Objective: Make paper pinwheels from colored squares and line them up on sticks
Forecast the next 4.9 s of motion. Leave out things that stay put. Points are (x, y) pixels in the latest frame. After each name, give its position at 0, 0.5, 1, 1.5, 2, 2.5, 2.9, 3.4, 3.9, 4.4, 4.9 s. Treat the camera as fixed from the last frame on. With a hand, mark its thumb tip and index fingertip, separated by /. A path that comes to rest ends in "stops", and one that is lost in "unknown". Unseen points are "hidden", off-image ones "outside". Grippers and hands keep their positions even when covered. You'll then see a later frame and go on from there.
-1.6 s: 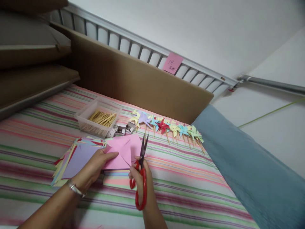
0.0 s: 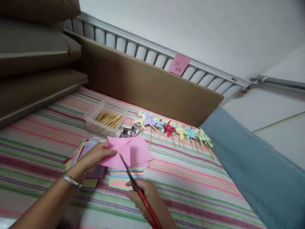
pink paper square for pinwheel: (118, 152) (117, 152) (117, 152) (117, 152) (99, 157) outside hidden hidden hidden hidden hidden
red-handled scissors: (137, 189) (137, 190) (136, 189) (136, 190) (165, 184) (172, 187) stops
left hand: (119, 152)/(118, 151) (119, 152)/(118, 151) (119, 152)/(118, 151) (119, 153)/(118, 153) (99, 157)/(99, 150) outside unknown
right hand: (127, 193)/(126, 187) (126, 196)/(125, 189) (125, 196)/(125, 189) (126, 198)/(125, 189) (160, 184)/(160, 174) outside unknown

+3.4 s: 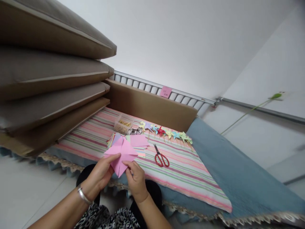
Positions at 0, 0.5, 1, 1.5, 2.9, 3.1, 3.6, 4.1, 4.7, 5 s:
pink paper square for pinwheel: (121, 155) (134, 159) (136, 161) (131, 158) (133, 164) (129, 161) (127, 161) (128, 163) stops
left hand: (123, 154)/(123, 151) (135, 160)/(136, 162) (138, 161)/(141, 162) (132, 160)/(131, 166) (134, 164)/(135, 163) (129, 161)/(130, 160) (128, 161)/(128, 159) (129, 164)/(128, 164) (130, 164)/(130, 164) (131, 165)/(131, 164)
right hand: (128, 169)/(122, 162) (136, 166)/(136, 171) (139, 165)/(140, 172) (133, 164)/(134, 170) (133, 160)/(134, 154) (137, 162)/(136, 158) (137, 170)/(134, 166) (132, 167)/(133, 170) (132, 163)/(136, 169) (132, 163)/(136, 169)

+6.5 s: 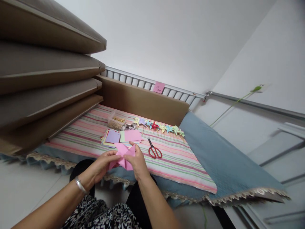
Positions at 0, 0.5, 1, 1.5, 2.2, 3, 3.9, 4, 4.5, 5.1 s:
left hand: (122, 156)/(123, 155) (117, 154)/(115, 156) (115, 155)/(115, 156) (119, 157)/(117, 159) (120, 157)/(119, 160) (118, 156)/(117, 159) (121, 158)/(120, 156) (121, 157)/(122, 154) (118, 155)/(115, 156) (120, 159)/(117, 160)
right hand: (124, 155)/(129, 142) (124, 154)/(127, 145) (122, 162)/(118, 162) (119, 157)/(120, 162) (121, 158)/(123, 162) (120, 159)/(122, 161) (121, 161)/(122, 145) (121, 160)/(123, 144) (128, 154)/(128, 146) (123, 162)/(121, 163)

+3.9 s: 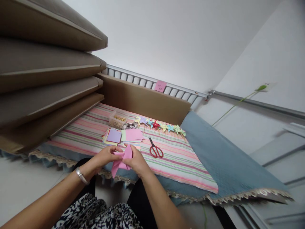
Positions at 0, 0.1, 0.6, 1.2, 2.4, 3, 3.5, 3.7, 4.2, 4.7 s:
pink paper square for pinwheel: (122, 160) (123, 158) (120, 156) (120, 160) (122, 160) (123, 157) (124, 159) (124, 159) (123, 157) (108, 120)
left hand: (123, 158)/(122, 155) (123, 157)/(123, 153) (120, 155)/(117, 156) (122, 158)/(119, 160) (125, 159)/(119, 161) (124, 157)/(124, 157) (124, 159)/(124, 159) (124, 159)/(123, 159) (124, 154)/(122, 156) (109, 120)/(108, 120)
right hand: (123, 161)/(123, 144) (123, 159)/(125, 144) (130, 154)/(130, 146) (125, 162)/(123, 163) (125, 158)/(126, 161) (128, 160)/(126, 156) (126, 158)/(124, 159) (126, 158)/(124, 159) (123, 155)/(122, 155) (126, 141)/(127, 146)

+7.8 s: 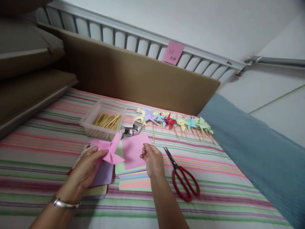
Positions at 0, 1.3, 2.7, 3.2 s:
pink paper square for pinwheel: (109, 151) (116, 155) (105, 150) (108, 151)
small metal thumbtack: (144, 146) (127, 195) (130, 176) (136, 180)
left hand: (110, 150)/(103, 150) (116, 153)/(112, 155) (106, 151)/(98, 153) (108, 151)/(100, 155)
right hand: (144, 143)/(144, 145) (132, 152)/(130, 152) (136, 179)/(129, 180) (142, 175)/(136, 176)

